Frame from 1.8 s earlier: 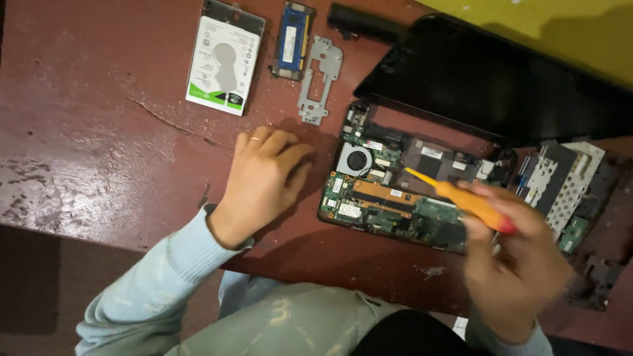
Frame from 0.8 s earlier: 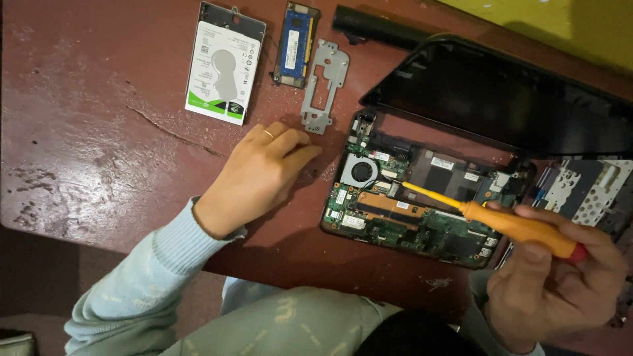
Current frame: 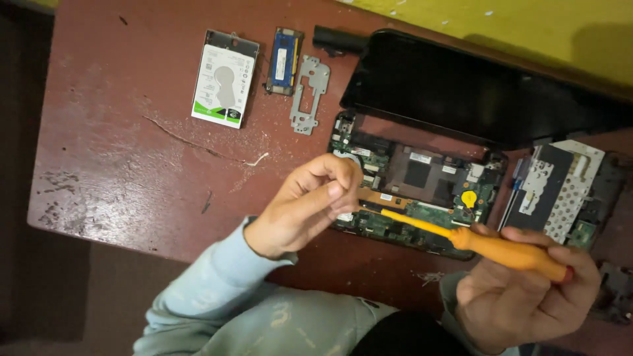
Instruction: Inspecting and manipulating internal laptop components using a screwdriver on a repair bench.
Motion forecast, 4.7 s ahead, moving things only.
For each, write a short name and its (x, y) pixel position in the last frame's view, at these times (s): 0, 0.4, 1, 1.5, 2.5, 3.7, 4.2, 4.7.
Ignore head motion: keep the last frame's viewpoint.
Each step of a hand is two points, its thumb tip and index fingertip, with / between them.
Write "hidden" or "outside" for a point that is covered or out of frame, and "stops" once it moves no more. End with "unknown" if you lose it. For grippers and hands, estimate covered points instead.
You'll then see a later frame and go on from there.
yellow-orange screwdriver with red cap: (482, 244) (497, 264) (490, 262) (456, 254) (375, 196) (356, 204) (360, 201) (361, 202)
tiny dark screw: hidden (375, 206) (374, 206) (358, 200) hidden hidden hidden hidden
left hand: (343, 190)/(345, 193) (372, 205)/(372, 199) (370, 203)/(370, 193) (354, 205)/(353, 171) (346, 231)/(343, 207) (353, 228)/(376, 179) (357, 213)/(366, 195) (347, 205)/(365, 194)
right hand: (546, 268)/(555, 249) (561, 297)/(573, 272) (536, 294)/(568, 276) (496, 275)/(525, 263) (378, 205)/(391, 188) (348, 211)/(401, 204) (333, 231)/(387, 196) (360, 238)/(367, 193)

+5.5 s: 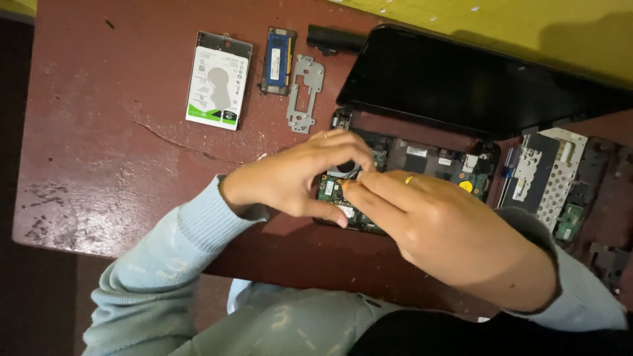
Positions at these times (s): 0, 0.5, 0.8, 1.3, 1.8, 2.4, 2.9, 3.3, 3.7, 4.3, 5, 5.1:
yellow-orange screwdriver with red cap: (350, 186) (350, 198) (365, 192) (431, 191) (437, 188) (459, 230) (466, 234) (457, 250) (453, 163) (401, 129) (377, 124) (375, 122)
tiny dark screw: hidden hidden hidden hidden hidden (347, 190) (362, 195) (373, 192) hidden hidden hidden hidden
left hand: (349, 229)/(372, 175) (296, 178)/(300, 150) (301, 162)/(305, 157) (306, 160)/(308, 159) (308, 167)/(313, 165) (342, 182)/(348, 183) (358, 188)/(363, 186) (367, 187)/(372, 184) (342, 159)/(347, 128) (334, 134)/(343, 124) (335, 132)/(338, 119) (334, 131)/(338, 120)
right hand: (393, 203)/(353, 193) (347, 212)/(349, 191) (358, 210)/(374, 184) (449, 204)/(469, 186) (455, 196)/(474, 181) (514, 254)/(531, 232) (518, 262)/(537, 240) (475, 285)/(518, 270) (467, 181)/(500, 156) (406, 147)/(422, 124) (379, 142)/(382, 126) (371, 144)/(372, 126)

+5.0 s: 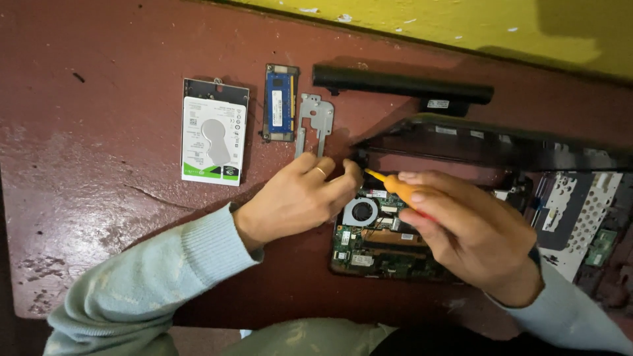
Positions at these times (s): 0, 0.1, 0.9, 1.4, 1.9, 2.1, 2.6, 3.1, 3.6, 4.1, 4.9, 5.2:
yellow-orange screwdriver with red cap: (403, 190) (401, 191) (397, 186) (461, 197) (492, 223) (489, 225) (478, 229) (436, 190) (419, 189) (392, 194) (396, 179) (393, 183)
tiny dark screw: hidden hidden hidden hidden (371, 194) (369, 195) (369, 194) (367, 174) (362, 176) hidden hidden hidden
left hand: (350, 182)/(353, 167) (349, 181)/(353, 168) (349, 183)/(352, 168) (357, 201)/(355, 173) (367, 202)/(374, 189) (365, 201)/(370, 191) (358, 191)/(367, 190) (350, 180)/(345, 169) (349, 181)/(346, 170) (349, 181)/(346, 170) (391, 213)/(385, 171) (392, 194)/(406, 180)
right hand: (405, 211)/(409, 193) (396, 213)/(398, 199) (402, 197)/(407, 182) (479, 212)/(496, 202) (531, 244)/(558, 241) (525, 250)/(557, 246) (505, 248)/(540, 238) (446, 200)/(470, 182) (419, 197)/(439, 187) (390, 212)/(401, 193) (340, 199)/(435, 203) (437, 211)/(408, 197)

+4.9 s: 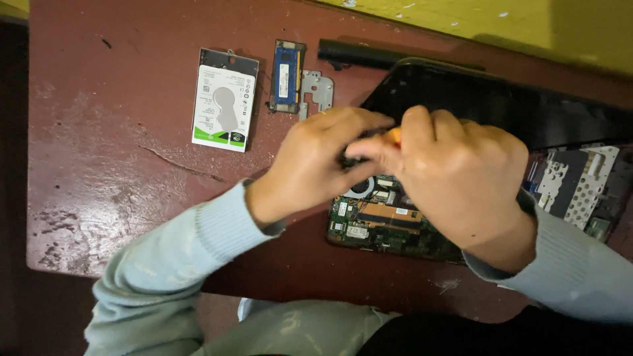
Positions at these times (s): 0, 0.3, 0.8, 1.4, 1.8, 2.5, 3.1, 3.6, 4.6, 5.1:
yellow-orange screwdriver with red cap: (394, 135) (391, 138) (385, 142) (383, 141) (362, 160) (444, 175) (547, 268) (571, 272) (609, 209) (588, 188)
tiny dark screw: hidden hidden hidden hidden hidden hidden (461, 232) (483, 221) (541, 171) (540, 159)
left hand: (387, 166)/(384, 128) (389, 151)/(403, 136) (386, 160)/(412, 107) (402, 173)/(405, 136) (304, 196)/(303, 191) (317, 207)/(314, 211) (459, 222)/(466, 181) (480, 220)/(486, 187) (475, 200)/(468, 182) (465, 199)/(460, 186)
right hand: (341, 156)/(429, 159) (430, 162)/(403, 146) (385, 155)/(423, 148) (438, 156)/(395, 142) (376, 161)/(359, 157) (458, 189)/(467, 166) (624, 301)/(622, 277) outside outside (596, 199)/(606, 191)

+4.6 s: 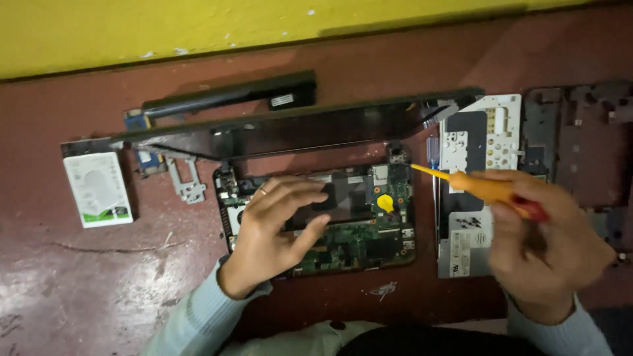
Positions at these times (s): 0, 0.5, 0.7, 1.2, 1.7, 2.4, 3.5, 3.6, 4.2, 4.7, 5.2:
yellow-orange screwdriver with red cap: (479, 188) (445, 172) (441, 171) (424, 177) (431, 168) (425, 152) (414, 169) (421, 178) (352, 222) (332, 214) (330, 269)
tiny dark screw: (404, 163) (392, 154) (391, 153) hidden hidden hidden hidden hidden hidden hidden hidden
left hand: (328, 219)/(324, 198) (320, 219)/(320, 205) (318, 223)/(320, 210) (355, 212)/(367, 181) (412, 182)/(458, 143) (436, 166)/(429, 146) (364, 228)/(351, 163) (366, 228)/(353, 164) (209, 240)/(200, 231) (203, 230)/(204, 230) (173, 294)/(185, 283)
right hand: (503, 201)/(514, 181) (454, 184)/(464, 171) (447, 183)/(457, 168) (411, 207)/(458, 186) (430, 186)/(458, 165) (462, 148)/(442, 147) (429, 176)/(423, 160) (437, 190)/(435, 173) (367, 223)/(375, 205) (344, 219)/(355, 195) (359, 254)/(371, 244)

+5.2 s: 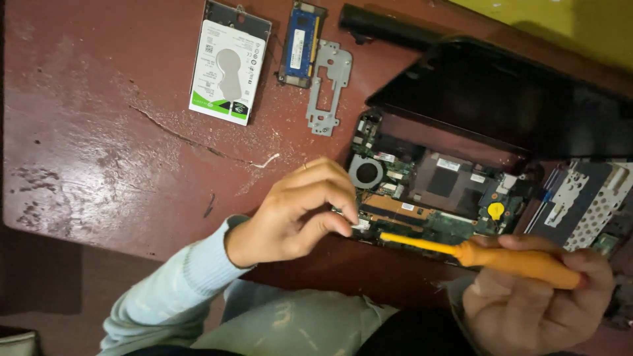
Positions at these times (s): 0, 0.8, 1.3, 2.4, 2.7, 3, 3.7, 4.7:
yellow-orange screwdriver with red cap: (485, 257) (502, 286) (477, 300) (362, 272) (363, 291) (364, 282) (354, 291) hidden
tiny dark screw: (355, 229) (399, 259) (381, 243) (333, 238) hidden hidden hidden hidden
left hand: (353, 228)/(354, 220) (400, 261)/(395, 249) (385, 262)/(380, 227) (322, 239)/(337, 203) (362, 287)/(365, 270) (366, 290)/(375, 263) (356, 280)/(358, 282) (348, 265)/(347, 274)
right hand: (537, 254)/(569, 250) (537, 296)/(584, 295) (489, 334)/(555, 353) (337, 304)/(376, 274) (357, 348)/(356, 287) (333, 320)/(420, 327) (381, 338)/(345, 307) (367, 330)/(338, 290)

